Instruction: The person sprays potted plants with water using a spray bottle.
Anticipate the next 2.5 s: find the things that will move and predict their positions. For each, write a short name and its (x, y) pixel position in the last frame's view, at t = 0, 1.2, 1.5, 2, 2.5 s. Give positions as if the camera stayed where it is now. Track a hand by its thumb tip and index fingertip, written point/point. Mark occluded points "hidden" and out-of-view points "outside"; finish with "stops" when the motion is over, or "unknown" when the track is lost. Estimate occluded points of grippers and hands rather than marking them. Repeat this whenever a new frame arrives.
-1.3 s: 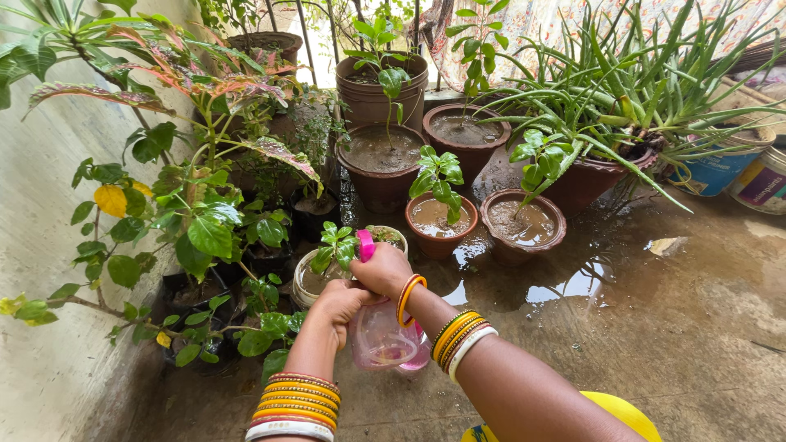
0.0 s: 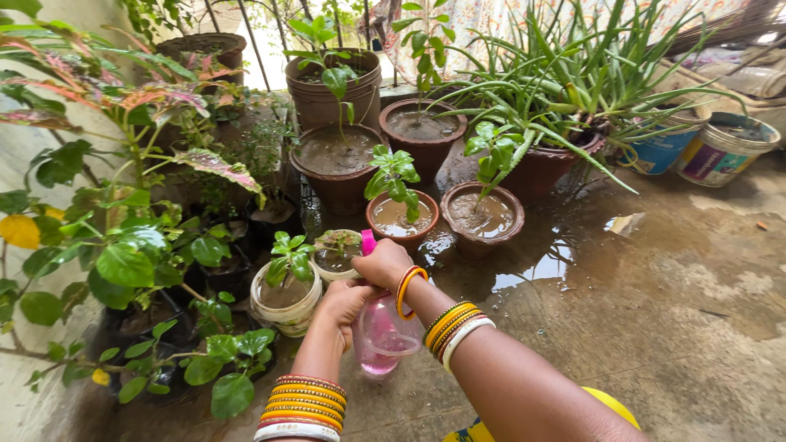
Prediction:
pink translucent spray bottle: (383, 322) (380, 319) (370, 323) (353, 332) (336, 334)
left hand: (388, 287)/(388, 282) (383, 285)/(385, 276) (373, 292)/(374, 282) (350, 305)/(348, 295) (333, 311)/(333, 303)
right hand: (357, 261)/(372, 266) (354, 258)/(369, 263) (341, 263)/(354, 263) (318, 278)/(329, 281) (299, 281)/(314, 282)

